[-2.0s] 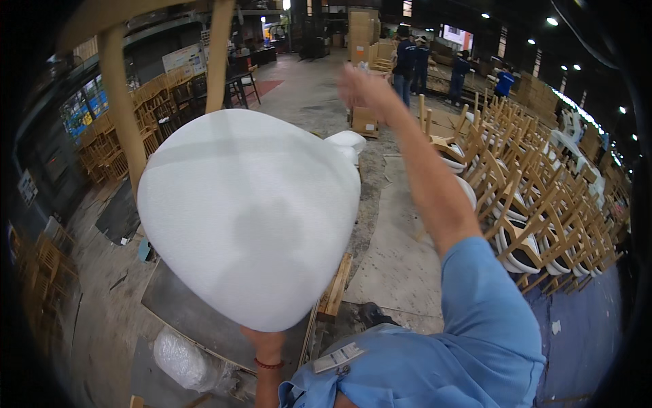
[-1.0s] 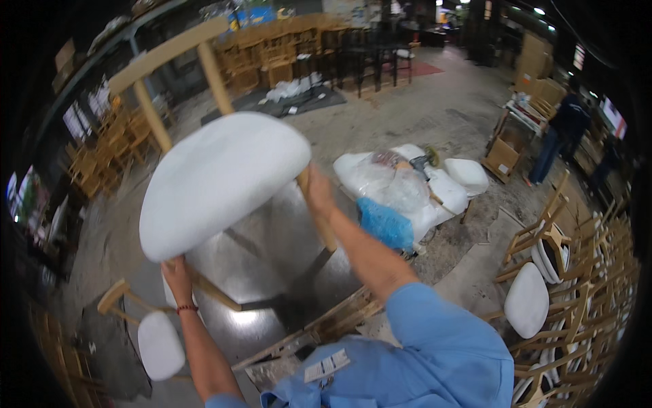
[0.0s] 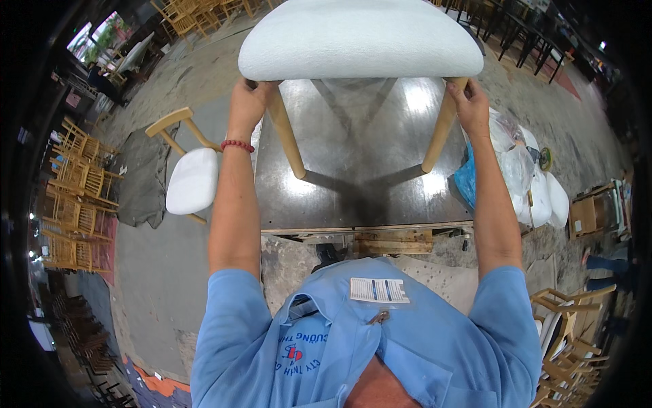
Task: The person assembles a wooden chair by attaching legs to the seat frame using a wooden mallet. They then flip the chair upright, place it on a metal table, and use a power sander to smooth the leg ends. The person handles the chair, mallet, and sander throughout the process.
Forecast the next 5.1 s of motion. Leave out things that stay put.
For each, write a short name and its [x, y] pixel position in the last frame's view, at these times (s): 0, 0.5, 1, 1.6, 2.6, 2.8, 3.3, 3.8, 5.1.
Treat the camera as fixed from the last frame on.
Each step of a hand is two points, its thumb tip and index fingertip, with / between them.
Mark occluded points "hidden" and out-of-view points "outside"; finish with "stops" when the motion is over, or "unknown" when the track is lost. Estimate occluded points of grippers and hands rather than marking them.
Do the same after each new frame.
wooden chair with white seat: [359, 49] [310, 47] [267, 56] [261, 86] [329, 39] [331, 35] [338, 32] [332, 31] [335, 65]
left hand: [271, 74]/[267, 75] [242, 78]/[245, 78] [255, 68]/[245, 67] [267, 103]/[276, 89] [301, 57]/[296, 59] [302, 56]/[297, 59] [306, 53]/[300, 55] [292, 73]/[283, 68] [261, 98]/[250, 88]
right hand: [448, 83]/[454, 75] [443, 254]/[440, 253] [425, 278]/[420, 278] [427, 129]/[433, 130] [416, 90]/[418, 86] [414, 86]/[417, 83] [412, 82]/[414, 79] [410, 95]/[412, 91] [445, 235]/[454, 231]

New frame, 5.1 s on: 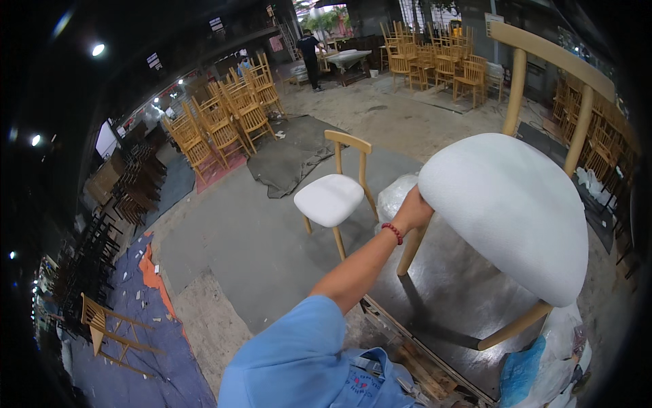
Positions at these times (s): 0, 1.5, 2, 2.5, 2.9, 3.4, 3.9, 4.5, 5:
wooden chair with white seat: [504, 214] [520, 276] [493, 383] outside outside hidden hidden hidden hidden
left hand: [444, 198]/[441, 183] [419, 312]/[429, 288] [359, 380]/[392, 381] [538, 201]/[552, 218] unknown

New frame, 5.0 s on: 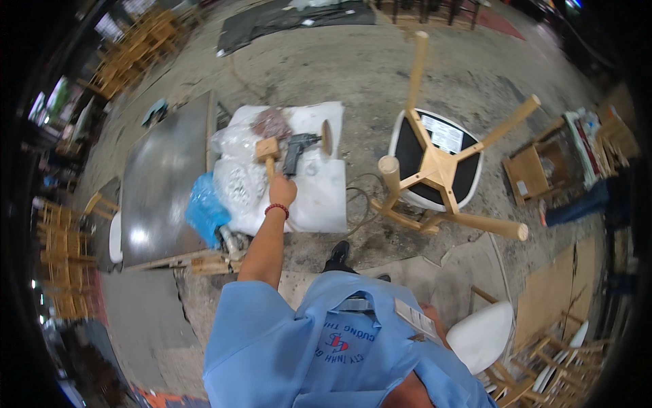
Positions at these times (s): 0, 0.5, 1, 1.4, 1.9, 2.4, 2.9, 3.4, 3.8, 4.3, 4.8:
wooden chair with white seat: [436, 165] [436, 165] [436, 165] [436, 165] [430, 157] [428, 157] [427, 157] [437, 165] [443, 166] [450, 169] [451, 170]
power sander with yellow-green disc: [303, 146] [314, 142] [419, 104] [483, 182] [387, 173] [414, 164] [399, 168] [577, 273] [549, 260] [552, 251] [568, 231]
left hand: [289, 179]/[285, 176] [311, 156]/[311, 156] [409, 198]/[398, 143] [398, 221]/[396, 200] [404, 185]/[413, 171] [409, 189]/[408, 173] [410, 194]/[409, 174] [393, 204]/[391, 189] [492, 239]/[499, 216] [498, 240]/[501, 227] [496, 240]/[497, 221]
right hand: [415, 301]/[413, 301] [408, 284]/[406, 278] [391, 125]/[435, 95] [487, 200]/[503, 185] [395, 193]/[410, 171] [421, 178]/[440, 162] [408, 182]/[428, 162] [582, 281]/[587, 279] [547, 274]/[558, 256] [554, 255]/[553, 249] [565, 236]/[573, 217]

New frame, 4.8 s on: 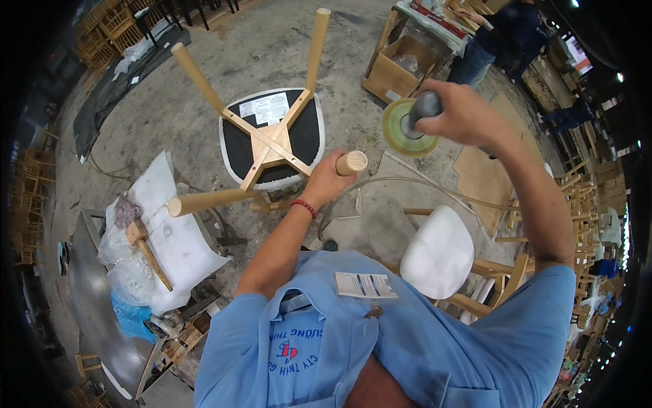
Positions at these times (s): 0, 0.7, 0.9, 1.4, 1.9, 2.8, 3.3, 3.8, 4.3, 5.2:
wooden chair with white seat: [272, 143] [267, 133] [264, 119] [262, 107] [263, 109] [266, 122] [261, 132] [258, 134] [262, 135] [267, 140]
power sander with yellow-green disc: [422, 117] [387, 14] outside outside outside outside [170, 1] [149, 20] [148, 27] [148, 26]
left hand: [357, 176]/[349, 156] [354, 138]/[352, 145] [327, 63]/[315, 51] [350, 49]/[349, 42] [345, 47]/[342, 39] [333, 50]/[330, 45] [213, 67]/[196, 64] [210, 56]/[204, 54] stops
right hand: [424, 125]/[425, 96] [398, 20]/[407, 18] [368, 0]/[382, 3] outside/[368, 1] outside outside [203, 2]/outside [175, 20]/[188, 16] [179, 27]/[186, 19] [176, 23]/[183, 13]

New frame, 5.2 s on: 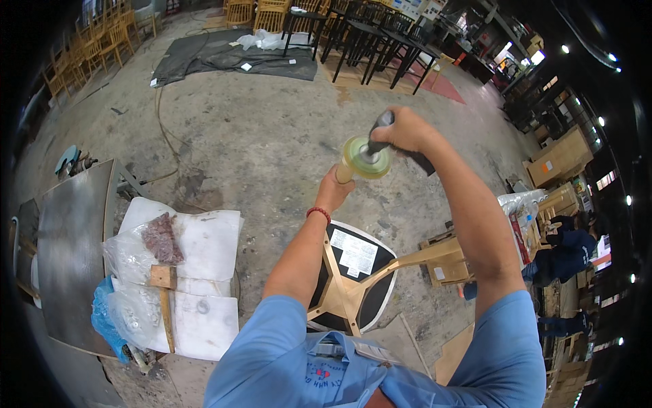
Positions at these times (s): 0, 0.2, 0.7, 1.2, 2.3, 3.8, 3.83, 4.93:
power sander with yellow-green disc: [376, 144] [385, 142] [499, 180] [485, 377] [180, 285] [181, 277] stops
small glue bottle: hidden hidden [136, 366] [136, 366] [125, 358] outside outside [300, 405]
left hand: [355, 180]/[350, 168] [356, 183]/[350, 169] [348, 183]/[341, 171] [318, 255]/[313, 233] [151, 359]/[141, 356] [191, 385]/[202, 376] [205, 383]/[213, 369] [297, 353]/[295, 337]
right hand: [377, 136]/[386, 123] [387, 139]/[395, 123] [519, 176]/[511, 161] [489, 357]/[481, 348] [178, 265]/[198, 258] [222, 392]/[219, 380] [235, 395]/[237, 384] [296, 372]/[314, 359]

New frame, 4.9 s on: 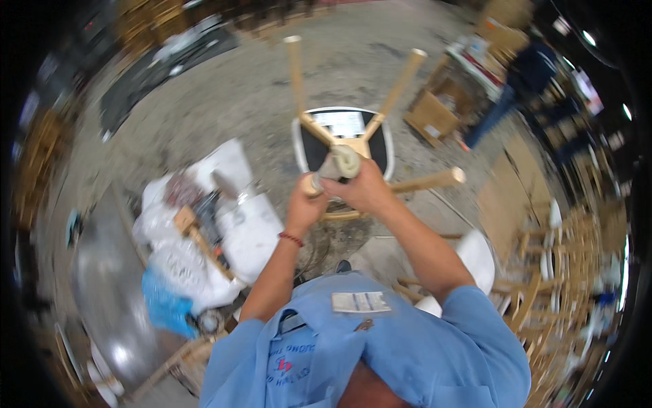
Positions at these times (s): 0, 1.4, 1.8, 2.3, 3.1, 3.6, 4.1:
small glue bottle: [338, 165] [482, 163] [491, 165] [436, 41] [430, 43] [429, 37] [312, 12]
left hand: [330, 191]/[320, 177] [329, 194]/[322, 184] [327, 200]/[319, 189] [319, 216]/[308, 201] [317, 220]/[302, 208] [319, 218]/[307, 205] [326, 212]/[315, 200]
right hand: [332, 181]/[339, 163] [470, 165]/[477, 161] [476, 166]/[480, 169] [427, 47]/[431, 53] [421, 48]/[426, 48] [420, 45]/[426, 45] [306, 27]/[308, 27]

